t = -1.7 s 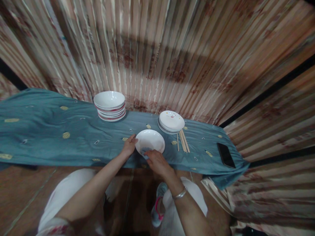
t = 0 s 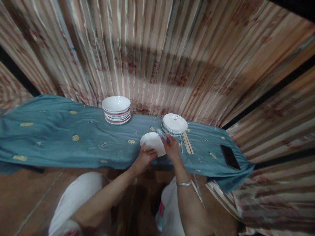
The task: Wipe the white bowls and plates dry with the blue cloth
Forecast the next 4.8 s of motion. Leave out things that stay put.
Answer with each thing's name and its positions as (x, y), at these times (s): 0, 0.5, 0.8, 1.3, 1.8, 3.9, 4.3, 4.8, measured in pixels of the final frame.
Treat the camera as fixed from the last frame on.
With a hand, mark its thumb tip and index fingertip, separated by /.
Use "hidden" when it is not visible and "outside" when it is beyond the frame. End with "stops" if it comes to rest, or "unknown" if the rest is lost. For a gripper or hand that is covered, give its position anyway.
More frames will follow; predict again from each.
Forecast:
white plate: (153, 144) (147, 136) (146, 139) (146, 139) (143, 140) (140, 139) stops
blue cloth: (162, 135) (173, 133) (161, 129) (151, 125) (155, 133) (131, 138) (129, 133) (131, 128)
left hand: (153, 157)/(160, 157) (144, 139)/(145, 138) (142, 138)/(142, 137) (143, 139)/(143, 137) (137, 138)/(137, 136) (126, 138)/(131, 136) (126, 136)/(131, 134) (128, 136)/(132, 132)
right hand: (163, 138)/(161, 136) (175, 133)/(175, 130) (162, 133)/(162, 128) (144, 130)/(142, 125) (154, 133)/(153, 128) (130, 151)/(124, 144) (125, 143)/(123, 140) (127, 133)/(127, 133)

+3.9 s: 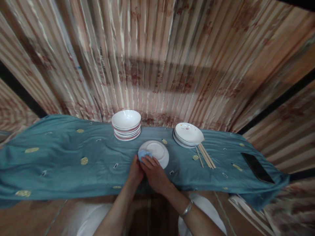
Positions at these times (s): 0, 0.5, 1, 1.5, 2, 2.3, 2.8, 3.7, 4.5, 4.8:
blue cloth: (145, 155) (142, 149) (143, 143) (153, 140) (165, 143) (166, 147) (162, 153) (152, 144) (164, 149) (165, 152)
right hand: (145, 171)/(138, 163) (139, 161)/(136, 158) (140, 150)/(139, 149) (151, 144)/(149, 141) (162, 151)/(161, 144) (162, 155)/(161, 148) (156, 164)/(155, 154) (147, 153)/(147, 145) (159, 160)/(158, 151) (160, 163)/(159, 153)

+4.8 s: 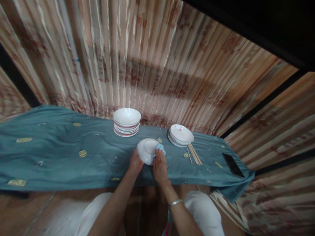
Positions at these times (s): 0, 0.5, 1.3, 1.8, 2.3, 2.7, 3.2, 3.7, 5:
blue cloth: (160, 149) (160, 150) (142, 147) (139, 142) (146, 138) (154, 139) (161, 143) (164, 149) (148, 152)
right hand: (155, 159)/(155, 150) (155, 161)/(155, 151) (142, 161)/(136, 154) (138, 148)/(135, 147) (146, 140)/(144, 140) (154, 140)/(151, 139) (161, 146)/(159, 142) (159, 152)/(161, 147) (148, 168)/(143, 157)

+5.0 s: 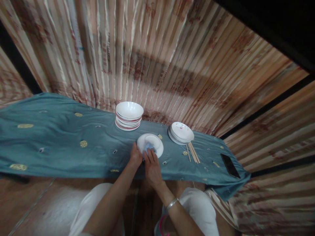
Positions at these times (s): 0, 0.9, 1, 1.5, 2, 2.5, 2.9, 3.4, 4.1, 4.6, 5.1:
blue cloth: (149, 147) (137, 138) (138, 136) (148, 134) (158, 137) (163, 144) (162, 148) (152, 147) (139, 138) (144, 132) (154, 133)
right hand: (148, 163)/(143, 152) (138, 143)/(135, 143) (138, 142)/(136, 141) (148, 135)/(146, 133) (158, 139)/(156, 135) (161, 147)/(161, 142) (156, 154)/(160, 147) (149, 160)/(147, 149) (138, 147)/(135, 144) (143, 135)/(143, 136) (153, 134)/(152, 135)

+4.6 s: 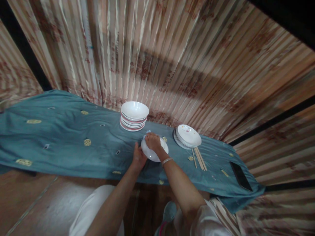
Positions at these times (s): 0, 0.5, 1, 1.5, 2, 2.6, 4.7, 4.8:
blue cloth: (148, 133) (159, 135) (167, 144) (168, 148) (161, 147) (145, 141) (169, 150) (169, 153)
right hand: (147, 136)/(147, 137) (158, 136)/(156, 136) (166, 148)/(164, 142) (160, 155)/(164, 148) (155, 159)/(156, 148) (144, 153)/(139, 148) (162, 154)/(166, 148) (161, 156)/(166, 151)

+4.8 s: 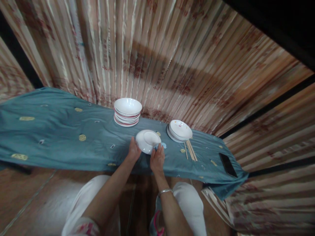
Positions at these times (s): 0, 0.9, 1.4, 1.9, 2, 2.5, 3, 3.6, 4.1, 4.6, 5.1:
blue cloth: (162, 146) (147, 143) (140, 138) (135, 136) (136, 134) (140, 129) (153, 131) (158, 135) (154, 138) (141, 134) (145, 129)
right hand: (154, 150)/(159, 145) (145, 156)/(141, 145) (139, 150)/(134, 143) (136, 141)/(133, 142) (136, 140)/(133, 140) (139, 134)/(138, 133) (152, 133)/(150, 131) (155, 140)/(154, 135) (149, 145)/(148, 139) (139, 139)/(137, 134) (142, 134)/(141, 130)

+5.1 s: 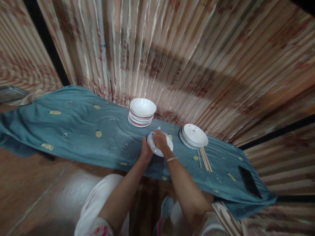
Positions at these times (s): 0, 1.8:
blue cloth: (157, 130) (171, 147)
right hand: (154, 135)/(153, 131) (163, 155)/(167, 146)

